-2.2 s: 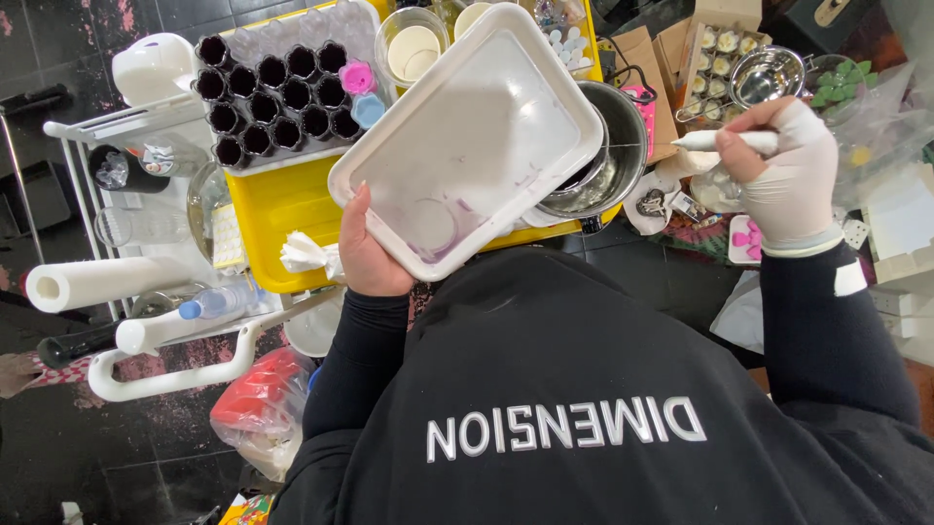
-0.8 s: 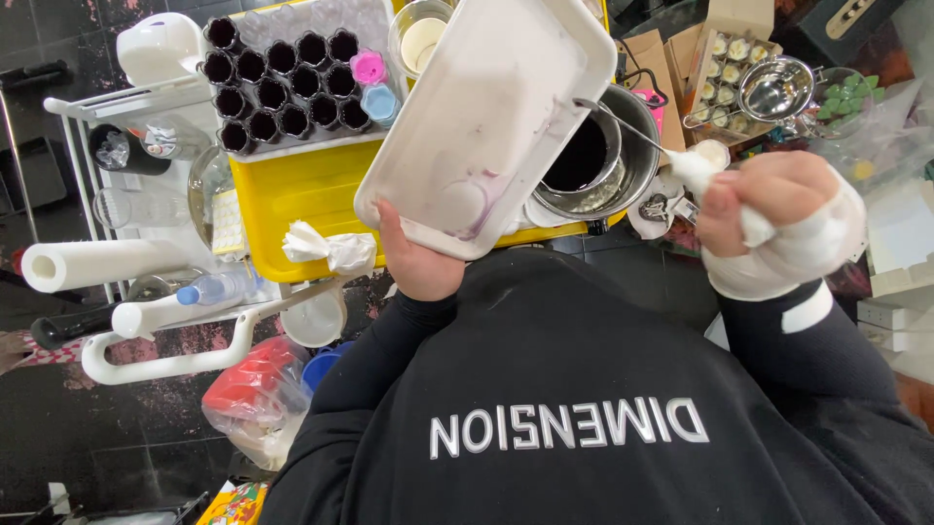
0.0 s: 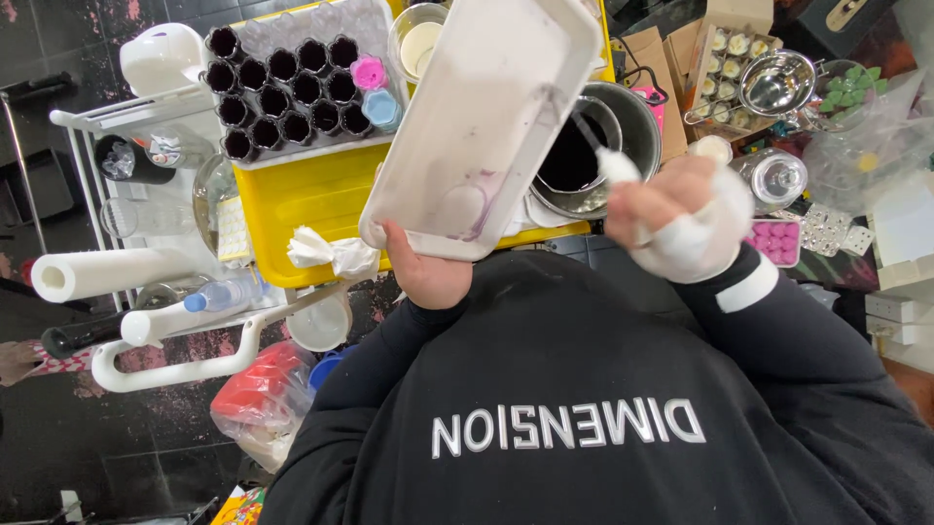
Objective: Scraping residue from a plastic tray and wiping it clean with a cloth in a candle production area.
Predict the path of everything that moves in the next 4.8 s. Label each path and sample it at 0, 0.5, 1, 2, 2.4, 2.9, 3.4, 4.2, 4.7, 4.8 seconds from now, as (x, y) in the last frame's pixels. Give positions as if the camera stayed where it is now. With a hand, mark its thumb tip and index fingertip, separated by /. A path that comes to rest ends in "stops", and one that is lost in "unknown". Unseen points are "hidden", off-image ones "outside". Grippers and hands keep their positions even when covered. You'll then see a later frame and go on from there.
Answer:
white plastic tray: (483, 120) (481, 127) (476, 139) (474, 138) (467, 142) (465, 140) (474, 141) (486, 135) (506, 157) (514, 162)
metal spatula with white handle: (604, 155) (651, 129) (619, 154) (636, 148) (586, 179) (593, 179) (589, 184) (622, 169) (600, 159) (586, 163)
left hand: (387, 222)/(398, 173) (388, 212)/(395, 163) (373, 221)/(391, 167) (379, 220)/(388, 173) (378, 222)/(388, 173) (372, 223)/(397, 177) (376, 218)/(404, 175) (380, 208)/(408, 167) (398, 169)/(440, 140) (402, 169)/(442, 140)
right hand: (611, 195)/(626, 193) (712, 123)/(717, 135) (661, 130)/(663, 155) (706, 139)/(691, 159) (636, 157)/(639, 174) (651, 158)/(648, 176) (655, 162)/(653, 174) (703, 157)/(691, 173) (640, 160)/(636, 135) (623, 166)/(615, 143)

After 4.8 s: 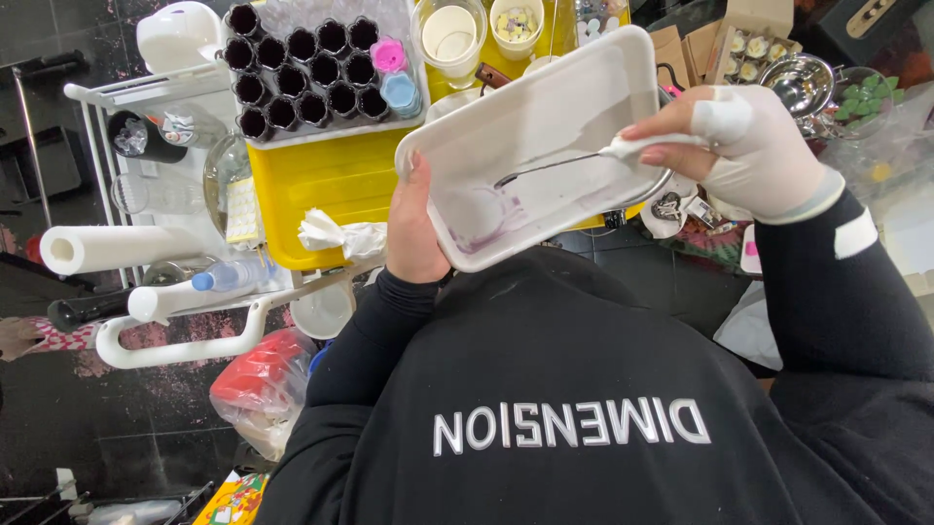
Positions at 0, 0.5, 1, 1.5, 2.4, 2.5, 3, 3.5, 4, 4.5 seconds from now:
metal spatula with white handle: (606, 153) (602, 174) (600, 172) (593, 156) (600, 188) (602, 183) (612, 179) (612, 175) (582, 178) (592, 156)
right hand: (644, 158)/(637, 134) (628, 173)/(616, 158) (624, 193)/(612, 169) (622, 167)/(614, 142) (626, 193)/(614, 173) (630, 202)/(618, 182) (641, 177)/(632, 160) (637, 193)/(631, 173) (610, 197)/(600, 176) (619, 168)/(614, 146)

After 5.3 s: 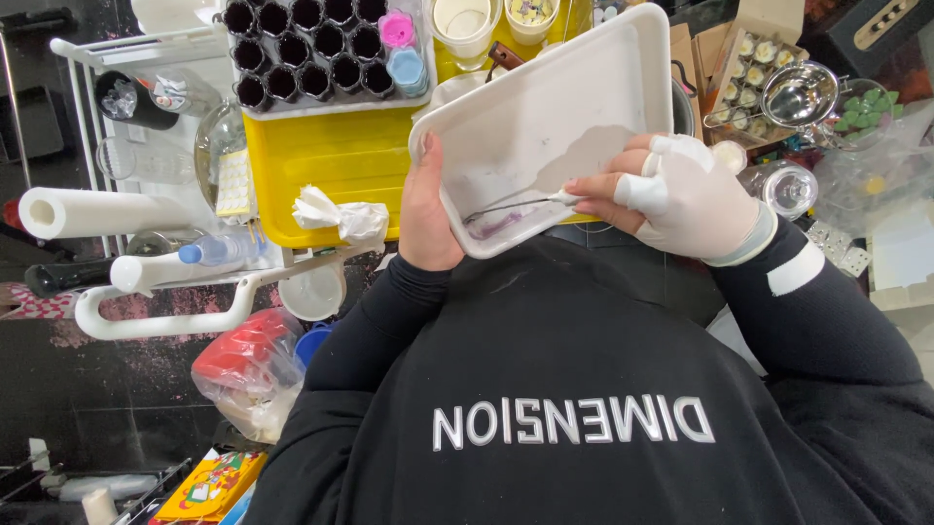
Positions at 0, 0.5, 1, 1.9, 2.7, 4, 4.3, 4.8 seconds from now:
white plastic tray: (543, 131) (536, 125) (539, 130) (534, 132) (533, 119) (635, 27) (557, 35) (481, 78)
metal spatula with white handle: (558, 197) (550, 198) (562, 201) (609, 188) (569, 195) (684, 139) (668, 140) (659, 151)
left hand: (434, 136)/(470, 108) (435, 141)/(459, 111) (437, 145)/(463, 117) (420, 137)/(469, 109) (426, 125)/(465, 97) (520, 61)/(530, 22) (438, 92)/(449, 53) (370, 158)/(383, 123)
right hand: (581, 213)/(571, 187) (572, 212)/(571, 190) (587, 221)/(581, 198) (635, 205)/(632, 179) (596, 189)/(590, 179) (701, 159)/(703, 138) (673, 152)/(688, 137) (662, 166)/(672, 149)

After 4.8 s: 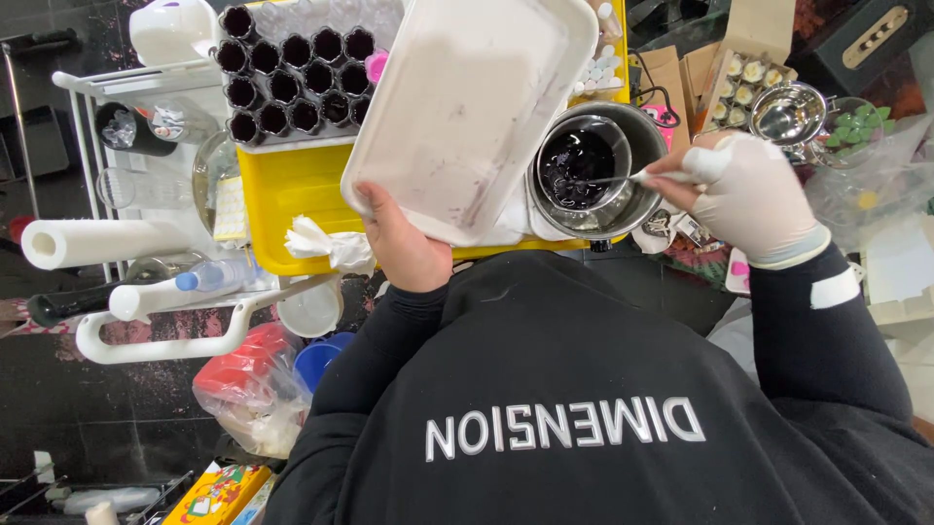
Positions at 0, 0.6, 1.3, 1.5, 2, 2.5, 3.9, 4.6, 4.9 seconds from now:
white plastic tray: (470, 109) (464, 113) (462, 115) (463, 115) (459, 117) (463, 116) (535, 132) (532, 129) (528, 126)
metal spatula with white handle: (642, 178) (670, 171) (669, 171) (687, 160) (677, 196) (665, 173) (568, 188) (565, 189) (566, 198)
left hand: (362, 187)/(376, 151) (352, 184)/(366, 150) (352, 181)/(365, 149) (353, 180)/(368, 150) (353, 185)/(365, 154) (356, 182)/(366, 151) (412, 146)/(440, 118) (404, 149)/(434, 121) (403, 147)/(429, 118)
right hand: (645, 193)/(655, 175) (699, 180)/(701, 171) (700, 161)/(704, 165) (725, 155)/(730, 153) (702, 226)/(711, 216) (706, 158)/(714, 167) (603, 195)/(592, 183) (598, 199)/(588, 185) (604, 203)/(587, 190)

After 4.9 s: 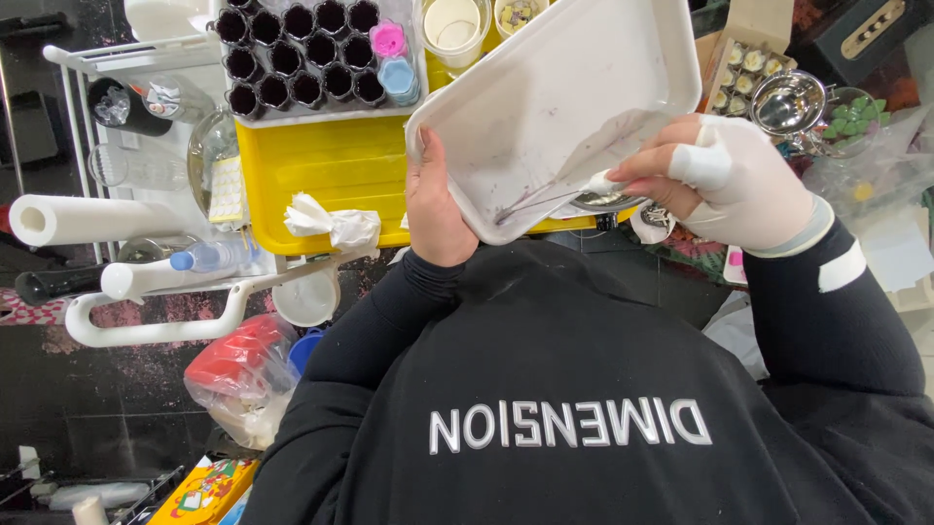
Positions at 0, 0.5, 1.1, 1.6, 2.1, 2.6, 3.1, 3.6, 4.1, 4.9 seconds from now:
white plastic tray: (555, 111) (555, 112) (552, 113) (533, 110) (527, 109) (529, 111) (529, 112) (531, 110) (526, 108) (515, 117)
metal spatula with white handle: (595, 185) (605, 151) (620, 157) (614, 169) (610, 162) (604, 175) (617, 162) (625, 151) (642, 144) (566, 201)
left hand: (426, 132)/(452, 101) (427, 131)/(453, 97) (423, 129)/(459, 97) (402, 132)/(439, 99) (397, 138)/(426, 103) (397, 137)/(435, 104) (402, 142)/(429, 108) (401, 139)/(434, 106) (398, 137)/(432, 101) (407, 141)/(428, 110)
right hand: (634, 191)/(618, 177) (645, 154)/(642, 140) (660, 166)/(654, 153) (652, 175)/(649, 159) (645, 175)/(644, 161) (642, 179)/(636, 165) (651, 163)/(648, 150) (665, 158)/(663, 146) (686, 142)/(685, 135) (601, 194)/(590, 184)

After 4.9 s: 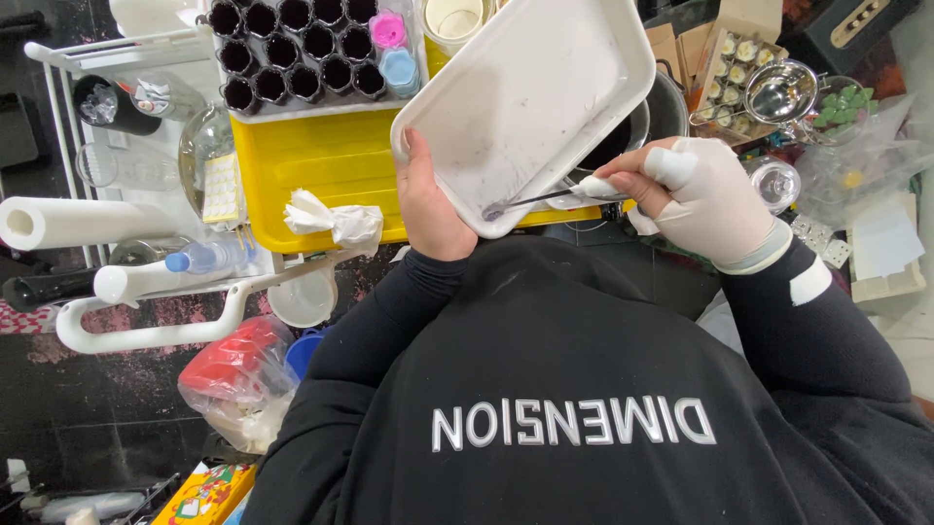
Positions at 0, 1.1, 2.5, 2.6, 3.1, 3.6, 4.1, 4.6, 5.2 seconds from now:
white plastic tray: (524, 105) (472, 103) (432, 108) (431, 108) (446, 111) (476, 123) (476, 126) (478, 121) (498, 127)
metal spatula with white handle: (578, 190) (583, 160) (543, 188) (542, 188) (532, 199) (555, 182) (530, 185) (564, 157) (543, 180)
left hand: (414, 132)/(435, 99) (409, 170)/(396, 136) (386, 204)/(357, 162) (380, 200)/(360, 162) (368, 191)/(356, 152) (384, 158)/(387, 119) (379, 151)/(382, 122) (373, 151)/(376, 121) (392, 140)/(406, 110)
right hand: (614, 182)/(603, 172) (618, 152)/(616, 146) (576, 185)/(571, 180) (575, 185)/(574, 183) (569, 190)/(562, 189) (593, 164)/(588, 160) (555, 178)/(551, 168) (606, 131)/(594, 130) (573, 157)/(570, 152)

